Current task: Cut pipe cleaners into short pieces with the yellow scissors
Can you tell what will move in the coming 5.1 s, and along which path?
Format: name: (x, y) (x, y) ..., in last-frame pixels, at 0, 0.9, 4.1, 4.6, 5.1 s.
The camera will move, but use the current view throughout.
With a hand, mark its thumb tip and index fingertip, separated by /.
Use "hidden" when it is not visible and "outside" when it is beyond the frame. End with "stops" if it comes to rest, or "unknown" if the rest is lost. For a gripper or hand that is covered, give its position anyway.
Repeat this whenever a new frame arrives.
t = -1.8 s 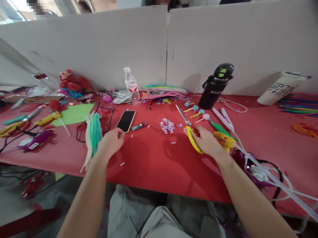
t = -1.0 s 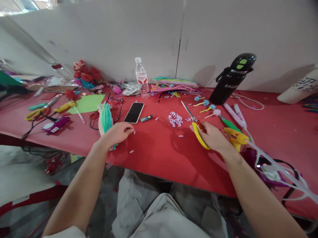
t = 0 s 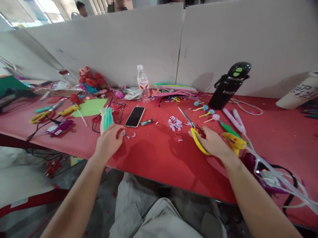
yellow-handled scissors: (195, 130) (192, 131) (187, 137) stops
bundle of pastel pipe cleaners: (106, 120) (106, 120) (106, 120) (109, 133) (104, 126)
single cream pipe cleaner: hidden (97, 150) hidden (78, 178) (87, 156)
left hand: (123, 132)/(125, 130) (98, 151)/(99, 150) unknown
right hand: (193, 132)/(201, 136) (190, 136)/(200, 139) (184, 140)/(191, 140) stops

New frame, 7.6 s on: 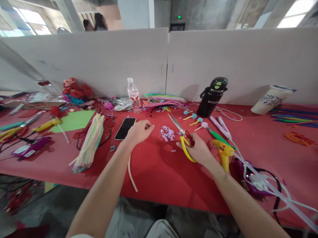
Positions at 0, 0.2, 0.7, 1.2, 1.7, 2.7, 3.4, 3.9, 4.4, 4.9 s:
yellow-handled scissors: (183, 136) (185, 135) (186, 137) (183, 137) (182, 142) (183, 144) (182, 144) (182, 145) stops
short lilac pipe cleaner piece: (149, 134) (149, 134) (149, 134) (151, 134) (150, 133) (153, 130) (155, 129) (155, 129) (158, 129) (158, 129)
left hand: (153, 127)/(150, 130) (157, 121)/(158, 125) (148, 131)/(148, 131) (151, 134)/(150, 134) (152, 133)/(150, 134) (156, 126)/(155, 127) (155, 124)/(154, 132) (154, 125)/(153, 133) stops
right hand: (180, 144)/(186, 140) (182, 140)/(189, 141) (186, 143)/(192, 143) (181, 141)/(189, 144) (179, 146)/(186, 147) (179, 148)/(188, 147) (177, 149)/(187, 148) (177, 151)/(186, 149) stops

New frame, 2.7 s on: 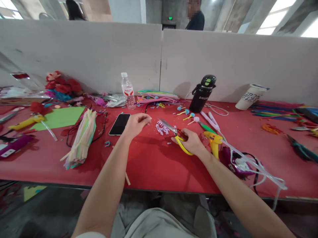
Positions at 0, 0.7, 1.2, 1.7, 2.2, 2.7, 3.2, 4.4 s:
left hand: (152, 119)/(151, 120) (151, 116)/(150, 125) (151, 118)/(149, 126) (153, 118)/(151, 126) (153, 118)/(151, 126) stops

